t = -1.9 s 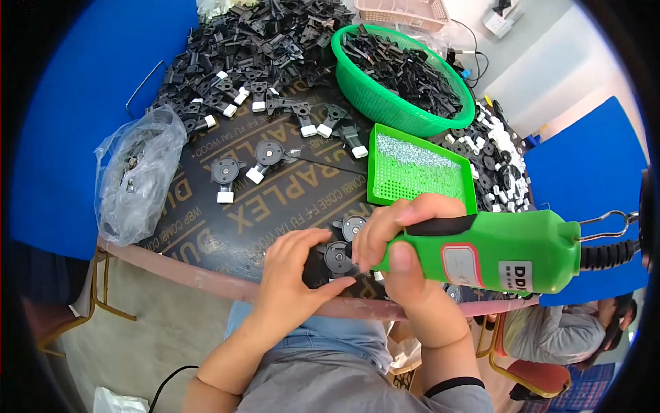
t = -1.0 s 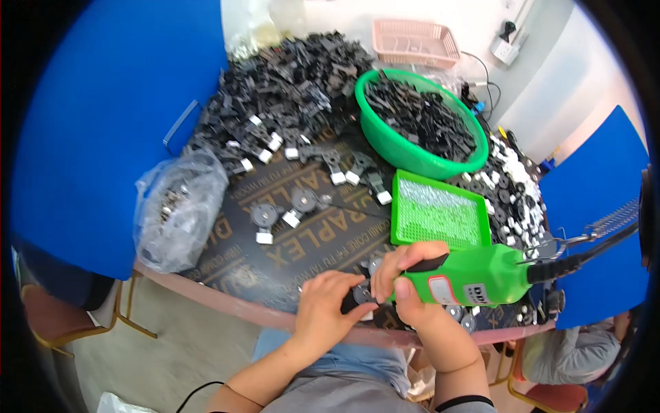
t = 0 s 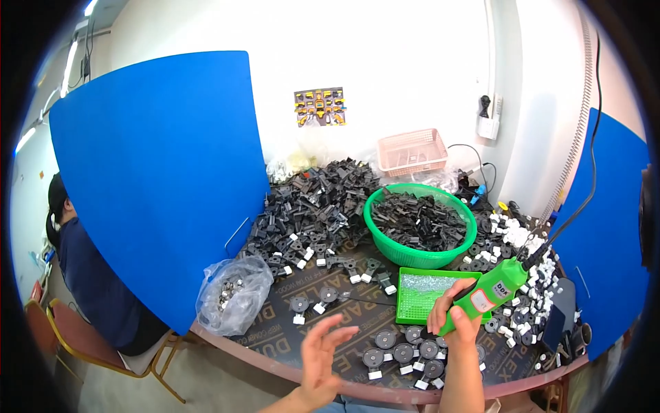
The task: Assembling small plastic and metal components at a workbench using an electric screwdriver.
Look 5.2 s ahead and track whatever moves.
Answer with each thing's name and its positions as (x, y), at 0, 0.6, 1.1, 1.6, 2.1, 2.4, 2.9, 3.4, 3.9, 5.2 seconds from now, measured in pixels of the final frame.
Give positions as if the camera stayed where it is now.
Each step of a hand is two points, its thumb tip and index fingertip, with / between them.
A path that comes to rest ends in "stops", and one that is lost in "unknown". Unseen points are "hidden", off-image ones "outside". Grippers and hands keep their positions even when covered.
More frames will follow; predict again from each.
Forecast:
green electric screwdriver: (487, 293) (482, 296) (487, 263) (457, 264) (460, 264) (460, 263) (459, 311) (443, 333) (436, 330) (491, 287)
left hand: (345, 376)/(328, 325) outside outside/(227, 395) (352, 377)/(350, 360) (358, 373)/(356, 358) (362, 374)/(359, 358) (376, 366)/(369, 340) (373, 372)/(375, 361) (379, 372)/(372, 344) (300, 310)/(300, 293)
right hand: (457, 309)/(454, 291) (450, 308)/(449, 291) (457, 260)/(462, 255) (430, 267)/(435, 259) (433, 264)/(437, 257) (435, 264)/(439, 256) (448, 310)/(450, 288) (435, 339)/(437, 311) (409, 335)/(424, 311) (470, 279)/(471, 269)

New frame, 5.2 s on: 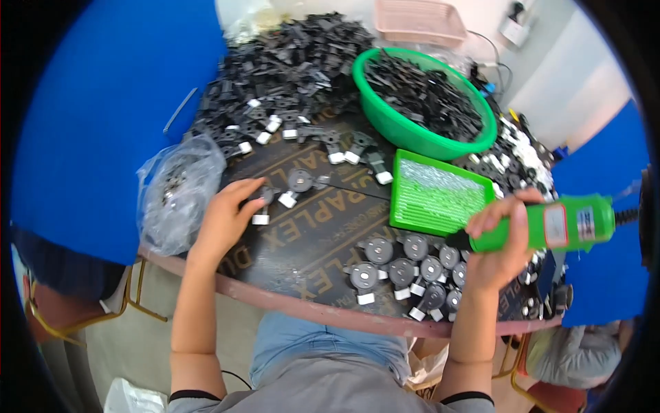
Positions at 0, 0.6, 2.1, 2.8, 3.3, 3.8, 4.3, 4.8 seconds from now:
green electric screwdriver: (541, 225) (491, 166) (438, 224) (496, 162) (501, 162) (439, 269) (421, 257) (436, 263)
round black assembly with white tab: (262, 196) (334, 275) (343, 278) (335, 275) (337, 275) stops
left hand: (262, 204)/(260, 180) (335, 291)/(330, 257) (350, 292)/(342, 261) (343, 288)/(334, 252) stops
right hand: (519, 202)/(517, 186) (451, 157)/(454, 148) (334, 248)/(353, 225) (460, 152)/(463, 145) (462, 150)/(468, 142) (383, 265)/(394, 220) (357, 257)/(374, 222) (350, 262)/(373, 230)

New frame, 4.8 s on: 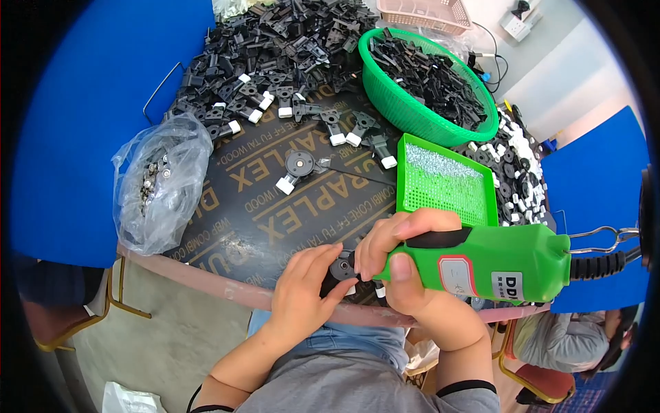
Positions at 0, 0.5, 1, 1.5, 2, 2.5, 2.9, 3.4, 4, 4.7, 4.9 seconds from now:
green electric screwdriver: (474, 262) (448, 225) (516, 153) (504, 162) (506, 287) (472, 274) (520, 243) (515, 161) (496, 155) (522, 253) (476, 266)
round black assembly with white tab: (344, 266) (340, 270) (341, 257) (340, 259) (341, 257) (343, 255) (346, 249) (352, 241) stops
round black assembly with white tab: (299, 164) (299, 164) (299, 164) (299, 164) (299, 164) (299, 164) (299, 164) (299, 181) (325, 271) (333, 266) (337, 268)
left hand: (350, 283)/(339, 248) (349, 284)/(337, 253) (346, 276)/(334, 239) (342, 277)/(331, 239) (348, 275)/(335, 237) (349, 275)/(338, 238) (350, 264)/(337, 226) (296, 202)/(301, 174) (341, 289)/(327, 251) (346, 282)/(334, 250) (348, 283)/(335, 252)
right hand: (382, 263)/(404, 226) (337, 246)/(347, 217) (484, 139)/(488, 131) (469, 146)/(472, 138) (448, 288)/(461, 235) (376, 280)/(395, 232) (456, 232)/(462, 197) (482, 146)/(485, 139) (461, 143)/(465, 135) (481, 235)/(474, 199) (399, 267)/(415, 221)

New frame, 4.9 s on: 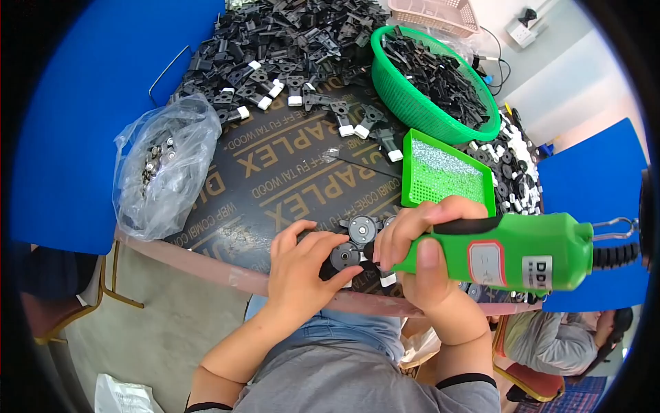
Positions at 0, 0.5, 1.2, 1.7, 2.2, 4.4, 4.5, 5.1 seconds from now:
green electric screwdriver: (492, 251) (478, 240) (513, 155) (506, 154) (546, 188) (493, 266) (490, 262) (463, 207)
right hand: (423, 250)/(435, 208) (365, 247)/(388, 217) (484, 137)/(488, 132) (479, 137)/(481, 131) (524, 163)/(519, 145) (417, 263)/(428, 213) (412, 258)/(425, 210) (351, 211)/(373, 187)

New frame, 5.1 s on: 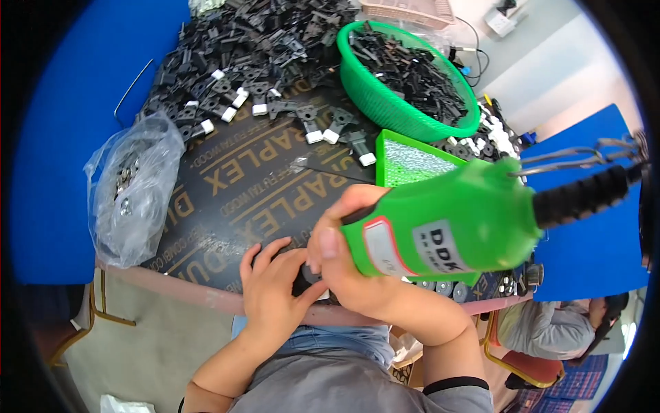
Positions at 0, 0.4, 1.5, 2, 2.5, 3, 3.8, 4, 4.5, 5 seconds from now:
green electric screwdriver: (433, 222) (522, 159) (538, 202) (461, 299) (449, 265) (549, 194) (573, 291) stops
round black assembly with white tab: (362, 269) (362, 269) (362, 269) (362, 269) (362, 269) (362, 269) (362, 269) (398, 262) hidden hidden
round black assembly with white tab: (333, 239) (333, 239) (333, 239) (333, 239) (333, 239) (333, 239) (333, 239) (373, 245) hidden hidden
round black assembly with white tab: (312, 273) (307, 268) (314, 267) (325, 265) (323, 261) (325, 250) (325, 250) (350, 254) hidden hidden
handful of round black assemblies: hidden hidden hidden hidden hidden (387, 299) (396, 258) (393, 257) (386, 260) (379, 263)
left hand: (323, 284)/(307, 257) (328, 286)/(298, 248) (329, 287)/(306, 245) (327, 284)/(314, 247) (329, 282)/(315, 248) outside (340, 297)/(363, 219) (351, 283)/(371, 220) (367, 278)/(378, 223) (386, 256)/(379, 225)
right hand: (308, 236)/(330, 208) (488, 144)/(490, 136) (512, 178)/(512, 163) (368, 302)/(386, 251) (353, 269)/(376, 234) (521, 170)/(516, 169) (409, 300)/(452, 251) (407, 292)/(442, 257) (400, 279)/(415, 262) (378, 267)/(401, 243)

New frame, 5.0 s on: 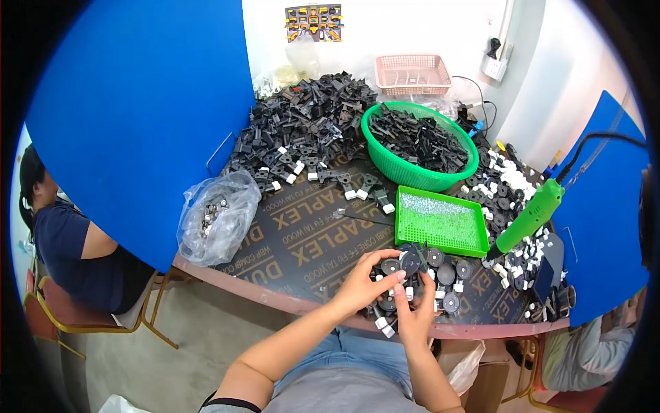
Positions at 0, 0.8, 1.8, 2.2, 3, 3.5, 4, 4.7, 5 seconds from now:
handful of round black assemblies: (398, 284) (416, 320) hidden hidden hidden hidden hidden hidden hidden
handful of round black assemblies: (448, 277) (448, 277) (448, 277) (427, 265) (430, 281) (474, 374) hidden hidden hidden
black brackets with white tabs: (354, 184) (354, 184) (354, 184) (354, 184) (354, 184) (354, 184) (354, 184) (339, 184) (329, 198)
left hand: (402, 275)/(398, 254) (417, 320)/(411, 297) (421, 317)/(428, 292) (411, 285)/(408, 238) (418, 289)/(423, 265) (460, 390)/(471, 358) (403, 294)/(413, 269) (329, 189)/(321, 165) (323, 215)/(321, 191)
right hand: (398, 288)/(419, 271) (414, 335)/(437, 311) (445, 325)/(464, 318) (423, 274)/(455, 252) (418, 286)/(437, 269) (472, 374)/(488, 365) (427, 332)/(431, 323) (343, 198)/(357, 177) (341, 200)/(347, 191)

